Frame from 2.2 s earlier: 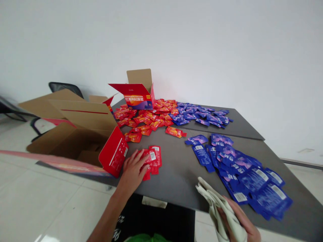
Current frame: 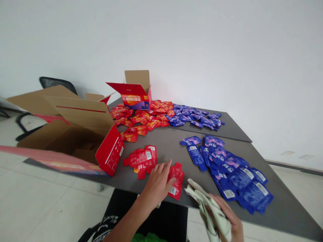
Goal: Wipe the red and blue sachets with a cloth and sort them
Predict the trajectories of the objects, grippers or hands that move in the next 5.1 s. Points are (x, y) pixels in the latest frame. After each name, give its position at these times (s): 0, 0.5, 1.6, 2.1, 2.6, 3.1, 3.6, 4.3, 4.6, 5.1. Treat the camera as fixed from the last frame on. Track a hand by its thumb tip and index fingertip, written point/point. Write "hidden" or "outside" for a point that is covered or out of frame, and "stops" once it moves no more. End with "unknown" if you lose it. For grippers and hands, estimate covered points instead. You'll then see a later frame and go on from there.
pale cloth: (209, 210) (185, 187) (177, 178) (177, 173) (179, 170) (182, 168) (183, 164) (177, 180) (179, 165) (180, 170)
red sachet: (175, 182) (172, 188) (172, 187) (173, 185) (174, 183) (174, 182) (174, 182) (170, 185) (174, 181) (173, 182)
left hand: (173, 178)/(173, 162) (170, 205)/(176, 199) (167, 201)/(174, 200) (167, 200)/(174, 199) stops
right hand: (211, 211)/(208, 199) (188, 191)/(184, 179) (182, 180)/(176, 169) (182, 176)/(175, 166) (182, 174)/(177, 163) (185, 171)/(179, 161) (186, 168)/(180, 158) (181, 182)/(175, 171) (182, 172)/(176, 163) (183, 174)/(178, 165)

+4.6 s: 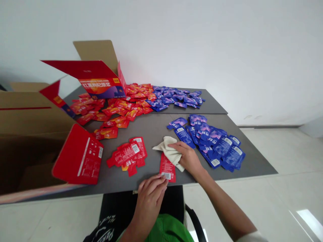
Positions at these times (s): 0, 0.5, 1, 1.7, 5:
pale cloth: (170, 151) (172, 155) (172, 160) (171, 150) hidden
red sachet: (168, 167) (167, 168) (168, 170) (167, 166) (127, 152)
left hand: (163, 187)/(170, 182) (163, 187)/(170, 182) (163, 187)/(170, 182) (163, 188)/(170, 182) (153, 142)/(154, 139)

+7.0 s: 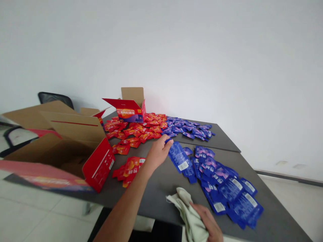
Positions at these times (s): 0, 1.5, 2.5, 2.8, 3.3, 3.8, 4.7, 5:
pale cloth: hidden (162, 197) (163, 169) (156, 194) (156, 195) (161, 186) (162, 182) (164, 184)
blue sachet: (178, 156) (162, 178) (160, 186) (161, 176) (162, 176) (156, 194) (156, 192) (157, 191)
left hand: (171, 139)/(171, 143) (157, 220)/(164, 216) (156, 217)/(164, 212) (156, 216)/(163, 215) (155, 216)/(162, 216) (155, 219)/(163, 213) (156, 216)/(164, 213) (156, 216)/(163, 214)

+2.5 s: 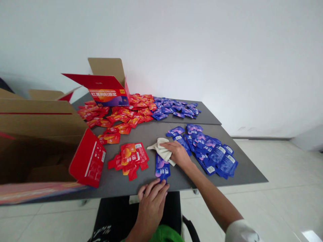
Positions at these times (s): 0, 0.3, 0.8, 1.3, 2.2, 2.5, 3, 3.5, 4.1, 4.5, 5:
pale cloth: (163, 150) (161, 174) (162, 175) (165, 166) (164, 162) (167, 163) (166, 152) (160, 160) (162, 163) (180, 156) (193, 179)
blue sachet: (163, 166) (162, 157) (163, 157) (160, 173) (160, 171) (160, 170) (162, 166) (160, 171) (159, 172) (163, 162) (164, 165)
left hand: (164, 191)/(170, 186) (164, 191)/(170, 188) (164, 191)/(169, 189) (163, 192)/(169, 186) (164, 191)/(170, 186) (164, 190)/(170, 188) (165, 190)/(170, 186) (165, 190)/(170, 186) (164, 191)/(170, 188) (166, 180)/(168, 175) (167, 160)/(161, 146)
right hand: (166, 152)/(159, 146) (166, 175)/(158, 170) (167, 174)/(158, 168) (168, 165)/(161, 158) (168, 164)/(160, 158) (169, 163)/(162, 155) (169, 154)/(163, 146) (164, 162)/(157, 154) (166, 167)/(158, 159) (182, 156)/(180, 146) (194, 178)/(194, 168)

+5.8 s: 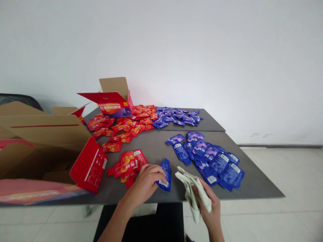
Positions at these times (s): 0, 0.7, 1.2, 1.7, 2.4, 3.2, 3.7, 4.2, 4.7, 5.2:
pale cloth: (193, 190) (193, 187) (159, 187) (160, 185) (162, 185) (166, 162) (166, 171) (164, 186) (164, 188) (168, 168)
blue sachet: (165, 175) (164, 176) (165, 168) (164, 167) (164, 165) (161, 178) (161, 181) (163, 166) (162, 167) (161, 177)
left hand: (159, 181)/(167, 183) (167, 194)/(173, 187) (157, 205)/(168, 196) (157, 204)/(167, 197) (157, 202)/(165, 199) stops
right hand: (194, 189)/(194, 179) (194, 185)/(195, 176) (167, 186)/(160, 178) (166, 185)/(158, 175) (166, 186)/(158, 178) (170, 166)/(163, 158) (168, 174)/(162, 166) (168, 186)/(160, 177) (170, 188)/(162, 178) (171, 170)/(164, 160)

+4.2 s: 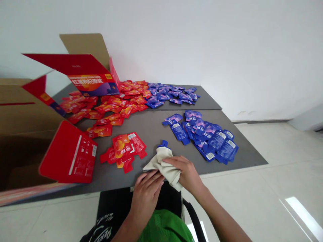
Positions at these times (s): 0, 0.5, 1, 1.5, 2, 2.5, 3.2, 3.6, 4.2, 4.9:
pale cloth: (166, 167) (167, 169) (169, 150) (162, 155) (195, 165) (195, 176) (195, 175) (186, 165) (166, 148) (160, 168)
blue sachet: (163, 148) (162, 149) (161, 158) (158, 162) (163, 158) (163, 158) (163, 159) (162, 159) (161, 161) (162, 151)
left hand: (160, 180)/(168, 176) (160, 180)/(168, 176) (161, 180)/(169, 176) (161, 180)/(168, 176) (161, 155)/(160, 147) (165, 150)/(159, 139) (163, 177)/(170, 169) (164, 188)/(168, 180) (159, 184)/(168, 180) (159, 185)/(167, 183)
right hand: (170, 166)/(162, 159) (172, 169)/(164, 160) (172, 151)/(165, 142) (166, 156)/(157, 148) (197, 163)/(198, 152) (197, 173)/(196, 163) (196, 173)/(195, 163) (186, 166)/(183, 156) (169, 151)/(161, 142) (168, 168)/(157, 161)

